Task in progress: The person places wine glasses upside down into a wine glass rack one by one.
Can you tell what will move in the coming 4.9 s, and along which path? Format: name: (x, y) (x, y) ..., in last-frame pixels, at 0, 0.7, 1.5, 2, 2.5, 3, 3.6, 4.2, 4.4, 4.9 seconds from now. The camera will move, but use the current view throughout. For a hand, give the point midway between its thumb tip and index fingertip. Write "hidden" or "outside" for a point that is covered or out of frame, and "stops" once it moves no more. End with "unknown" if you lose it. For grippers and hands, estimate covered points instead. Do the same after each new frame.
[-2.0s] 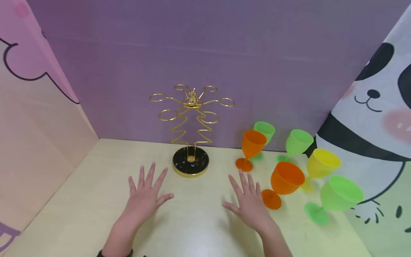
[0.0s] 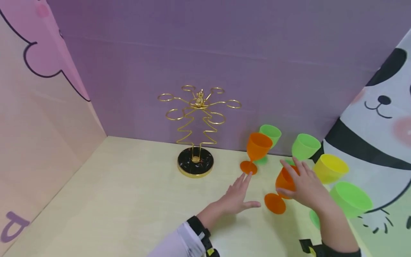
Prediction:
orange plastic wine glass: (284, 184) (285, 185) (284, 184) (287, 175) (292, 168) (290, 158) (280, 162) (262, 170) (259, 172) (257, 173)
left hand: (257, 187) (265, 193) (260, 187) unknown
right hand: (279, 175) (280, 179) (283, 181) (291, 172) (303, 166) (308, 159) (296, 166) (273, 174) (269, 177) (267, 177)

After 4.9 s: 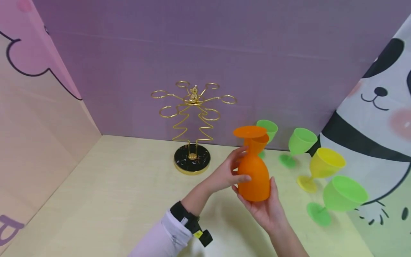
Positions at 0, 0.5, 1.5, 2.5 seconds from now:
orange plastic wine glass: (253, 170) (253, 170) (251, 169) (214, 144)
left hand: (251, 160) (253, 166) (252, 168) (213, 146)
right hand: (264, 174) (263, 174) (263, 174) (283, 164)

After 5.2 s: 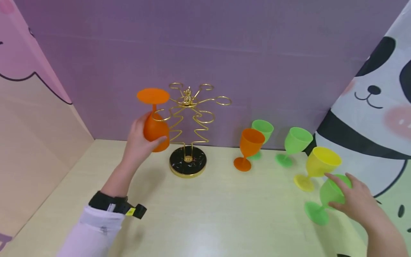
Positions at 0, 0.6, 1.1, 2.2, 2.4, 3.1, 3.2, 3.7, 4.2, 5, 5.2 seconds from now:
orange plastic wine glass: (155, 124) (165, 124) (165, 129) (163, 136) (163, 137) (163, 139) stops
left hand: (160, 124) (168, 124) (168, 129) (167, 137) (166, 137) (166, 139) (165, 140) (155, 136) (140, 112) (173, 75) (180, 71)

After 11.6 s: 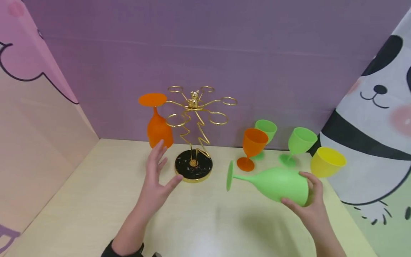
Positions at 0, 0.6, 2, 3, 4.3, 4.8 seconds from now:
green plastic wine glass: (275, 183) (246, 191) (224, 199) stops
left hand: (174, 159) (189, 174) (217, 192) (222, 196) (225, 199) (224, 199)
right hand: (293, 184) (263, 187) (235, 196) stops

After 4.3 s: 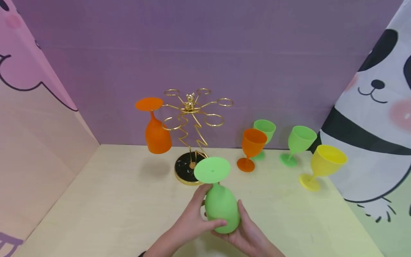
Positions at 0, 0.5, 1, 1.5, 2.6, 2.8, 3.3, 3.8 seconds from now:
green plastic wine glass: (221, 201) (219, 201) (217, 198) (206, 190) (158, 153) (157, 148) (160, 142) (163, 141)
left hand: (223, 201) (222, 201) (219, 198) (208, 191) (160, 151) (159, 145) (162, 139) (166, 137)
right hand: (232, 199) (231, 198) (231, 197) (231, 193) (287, 159) (300, 152) (325, 137) (329, 135)

